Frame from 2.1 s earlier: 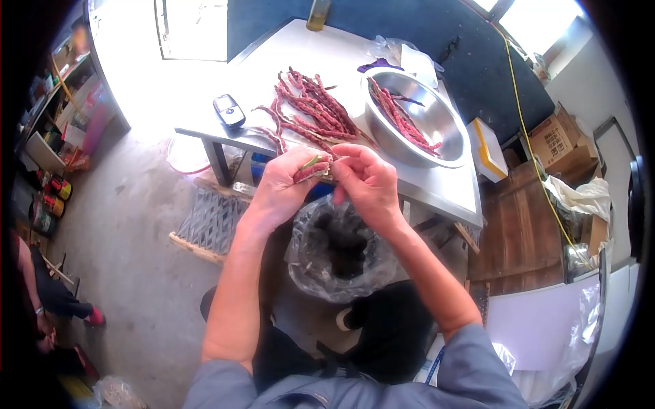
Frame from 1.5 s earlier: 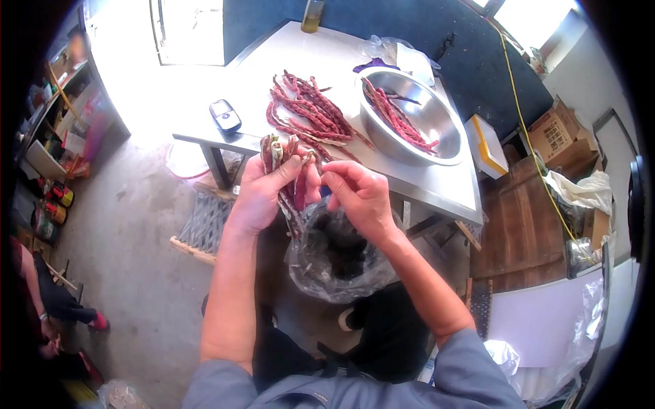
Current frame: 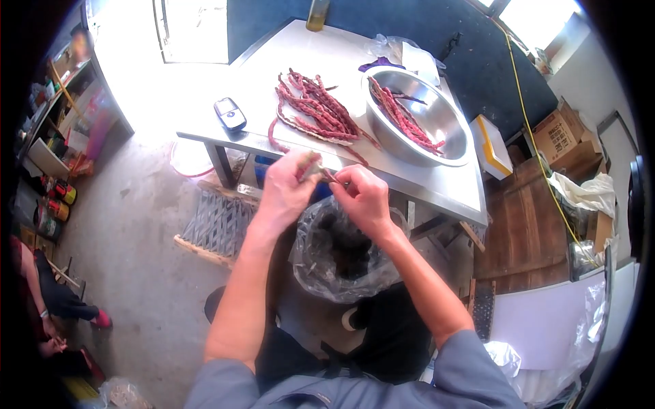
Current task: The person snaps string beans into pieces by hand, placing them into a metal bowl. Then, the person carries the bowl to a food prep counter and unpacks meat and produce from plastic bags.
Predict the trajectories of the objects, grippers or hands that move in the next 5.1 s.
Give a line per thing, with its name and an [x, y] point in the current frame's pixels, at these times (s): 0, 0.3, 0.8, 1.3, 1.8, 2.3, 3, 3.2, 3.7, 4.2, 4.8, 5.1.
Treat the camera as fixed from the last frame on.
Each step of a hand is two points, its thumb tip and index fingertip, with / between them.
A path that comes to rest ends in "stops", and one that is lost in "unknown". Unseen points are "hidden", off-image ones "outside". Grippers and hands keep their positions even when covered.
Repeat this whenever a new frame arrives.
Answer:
bunch of red string beans: [310, 172] [325, 183] [316, 203] [317, 207] [316, 211] [324, 211] [294, 196] [293, 193] [288, 195] [301, 163] [313, 199] [319, 187]
red string bean: [278, 145] [308, 157] [342, 188] [344, 189] [344, 193] [352, 193] hidden hidden hidden hidden hidden hidden
pale green and red string bean: [305, 130] [305, 130] [305, 130] [305, 130] [305, 130] [305, 130] [305, 130] [305, 130] [305, 130] [315, 151] [337, 175] [338, 182]
left hand: [317, 174]/[318, 160] [334, 192]/[333, 178] [337, 181]/[335, 181] [337, 181]/[334, 184] [336, 187]/[332, 185] [347, 190]/[342, 188] [310, 164]/[309, 164] [307, 161]/[307, 164] [305, 166]/[304, 167] [313, 158]/[313, 157] [331, 176]/[328, 177] [339, 182]/[337, 181]
right hand: [335, 185]/[343, 181] [343, 197]/[348, 191] [358, 187]/[350, 186] [355, 192]/[356, 186] [358, 196]/[360, 190] [363, 191]/[357, 197] [350, 159]/[351, 156] [347, 142]/[351, 135] [348, 143]/[353, 144] [344, 171]/[349, 170] [356, 176]/[351, 176] [350, 189]/[350, 182]

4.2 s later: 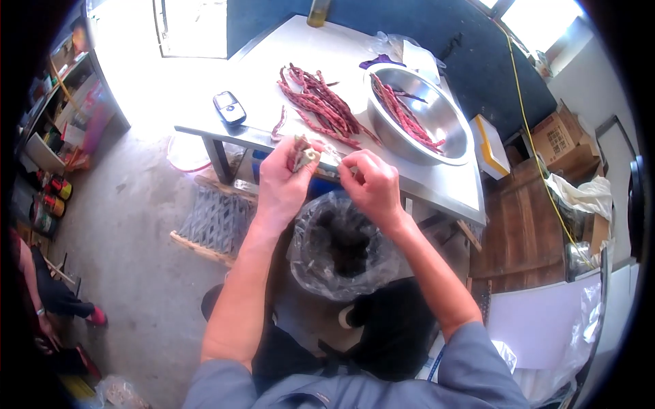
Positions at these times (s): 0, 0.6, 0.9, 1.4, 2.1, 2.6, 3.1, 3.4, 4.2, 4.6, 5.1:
bunch of red string beans: [303, 158] [315, 195] [321, 183] [341, 197] [335, 210] [293, 181] [289, 179] [330, 178] [332, 199] [320, 200] [304, 186]
pale green and red string bean: [317, 146] [342, 171] [342, 179] [348, 200] hidden hidden hidden hidden hidden hidden hidden
red string bean: hidden hidden hidden [335, 134] [335, 134] [335, 134] [331, 135] [348, 180] [360, 185] hidden hidden
left hand: [316, 154]/[316, 152] [334, 173]/[331, 173] [342, 179]/[340, 178] [345, 206]/[345, 207] [342, 230]/[337, 232] [309, 166]/[313, 157] [305, 159]/[307, 150] [334, 168]/[340, 158] [355, 190]/[355, 190] [343, 182]/[343, 177] [320, 166]/[316, 158]
right hand: [347, 167]/[351, 167] [360, 172]/[354, 173] [352, 185]/[353, 178] [354, 212]/[359, 207] [375, 215]/[382, 215] [362, 160]/[363, 156] [359, 156]/[362, 156] [355, 189]/[360, 187] [360, 190]/[363, 186] [378, 190]/[376, 193] [368, 155]/[374, 155]

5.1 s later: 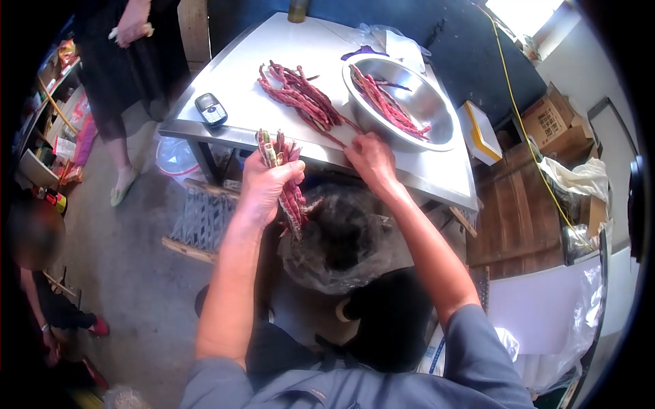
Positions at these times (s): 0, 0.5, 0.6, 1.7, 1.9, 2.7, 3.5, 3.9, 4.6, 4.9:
bunch of red string beans: [283, 180] [300, 172] [304, 175] [230, 191] [234, 194] [244, 189] [304, 201] [294, 203] [296, 208] [301, 207]
long red string bean: [319, 129] [316, 148] [317, 153] [271, 172] [266, 171] [288, 174] [324, 206] [325, 192] [329, 193] [335, 200]
left hand: [299, 159]/[294, 151] [317, 178]/[316, 168] [320, 180]/[319, 170] [239, 180]/[247, 164] [239, 180]/[252, 166] [245, 148]/[249, 138] [324, 191]/[322, 187] [313, 179]/[308, 179] [316, 188]/[314, 183] [324, 198]/[323, 193]
right hand: [350, 145]/[356, 145] [341, 179]/[345, 179] [337, 181]/[341, 180] [330, 129]/[328, 120] [317, 157]/[313, 147] [319, 205]/[312, 205] [323, 206]/[319, 200] [340, 205]/[335, 190] [347, 197]/[343, 188] [348, 198]/[345, 193]

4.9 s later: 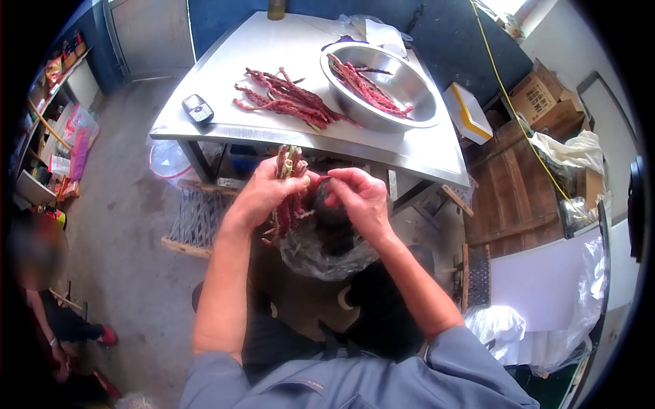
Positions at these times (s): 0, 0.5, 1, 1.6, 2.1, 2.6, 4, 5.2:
bunch of red string beans: [288, 192] [274, 191] [246, 200] [270, 166] [279, 180] [152, 154] [148, 156] [186, 189]
folding stool with blue woven seat: hidden hidden hidden hidden [308, 370] [299, 344] [343, 359] [274, 381]
left hand: [308, 181]/[307, 177] [298, 173]/[288, 170] [262, 169]/[254, 165] [289, 172]/[282, 163] [292, 180]/[284, 176] [178, 140]/[174, 137] [160, 157]/[162, 152] [185, 197]/[186, 190]
right hand: [332, 180]/[329, 175] [347, 195]/[341, 187] [302, 338]/[305, 337] [324, 360]/[323, 363] [300, 332]/[302, 334] [304, 293]/[300, 293] [254, 357]/[258, 358] [205, 357]/[208, 355]

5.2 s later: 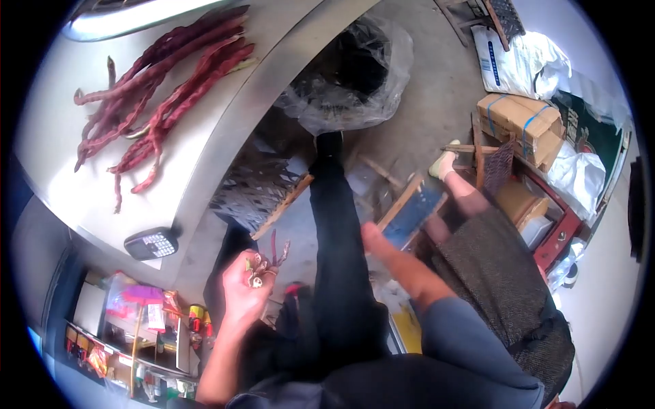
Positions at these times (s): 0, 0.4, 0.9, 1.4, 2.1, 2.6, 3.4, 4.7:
bunch of red string beans: [262, 270] [256, 262] [257, 238] [256, 223] [243, 296] [241, 302] [211, 314] [221, 353]
folding stool with blue woven seat: [411, 213] [368, 269] [304, 288] hidden hidden hidden hidden hidden
folding stool with grey woven seat: [258, 194] [258, 194] [258, 194] [258, 194] [258, 194] [258, 194] [242, 184] [232, 262]
left hand: [273, 272]/[265, 272] [263, 263]/[260, 259] [266, 240]/[261, 235] [268, 226]/[260, 223] [252, 290]/[244, 291] [252, 301]/[241, 297] [201, 311]/[199, 309] [219, 357]/[213, 349]
right hand: [367, 250]/[364, 244] [314, 284]/[312, 278] [322, 263]/[322, 258] [362, 193]/[363, 190] [326, 148]/[326, 142] [294, 219]/[302, 213] [269, 188]/[269, 186] [255, 263]/[252, 250]

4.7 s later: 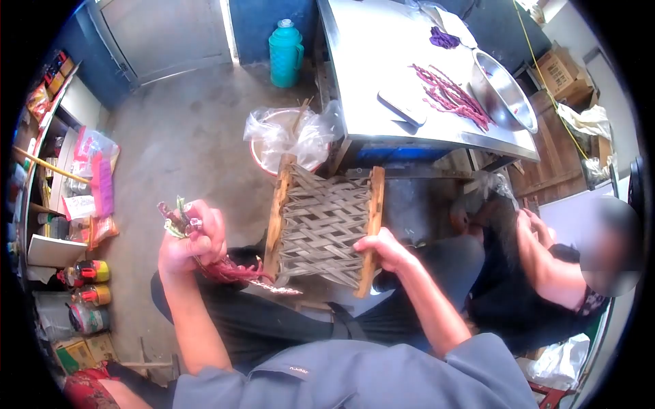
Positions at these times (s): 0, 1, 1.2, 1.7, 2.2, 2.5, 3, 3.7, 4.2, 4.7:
bunch of red string beans: [205, 251] [164, 279] [191, 235] [250, 196] [273, 193] [285, 181] [287, 175] [303, 220] [300, 230] [328, 226]
folding stool with grey woven seat: [325, 227] [197, 111] [185, 103] [221, 112] [235, 123] stops
red-rimmed bucket lined with clear plastic: [290, 140] [290, 140] [290, 140] [290, 140] [290, 140] [296, 146] [292, 154] [326, 203] [334, 208] [343, 203]
left hand: [205, 241]/[205, 231] [141, 295]/[149, 276] [196, 261]/[206, 245] [271, 209]/[264, 192] [296, 207]/[291, 194] [309, 197]/[301, 187] [311, 186]/[304, 175] [324, 205]/[323, 197] [323, 224]/[317, 209] [341, 220]/[347, 203]
right hand: [356, 244]/[354, 238] [223, 130]/[228, 130] [205, 118]/[210, 121] [223, 124]/[227, 128] [265, 140]/[268, 124] [278, 173]/[279, 163] [293, 197]/[288, 192] [322, 251]/[322, 251] [331, 253]/[328, 252] [351, 245]/[346, 234]

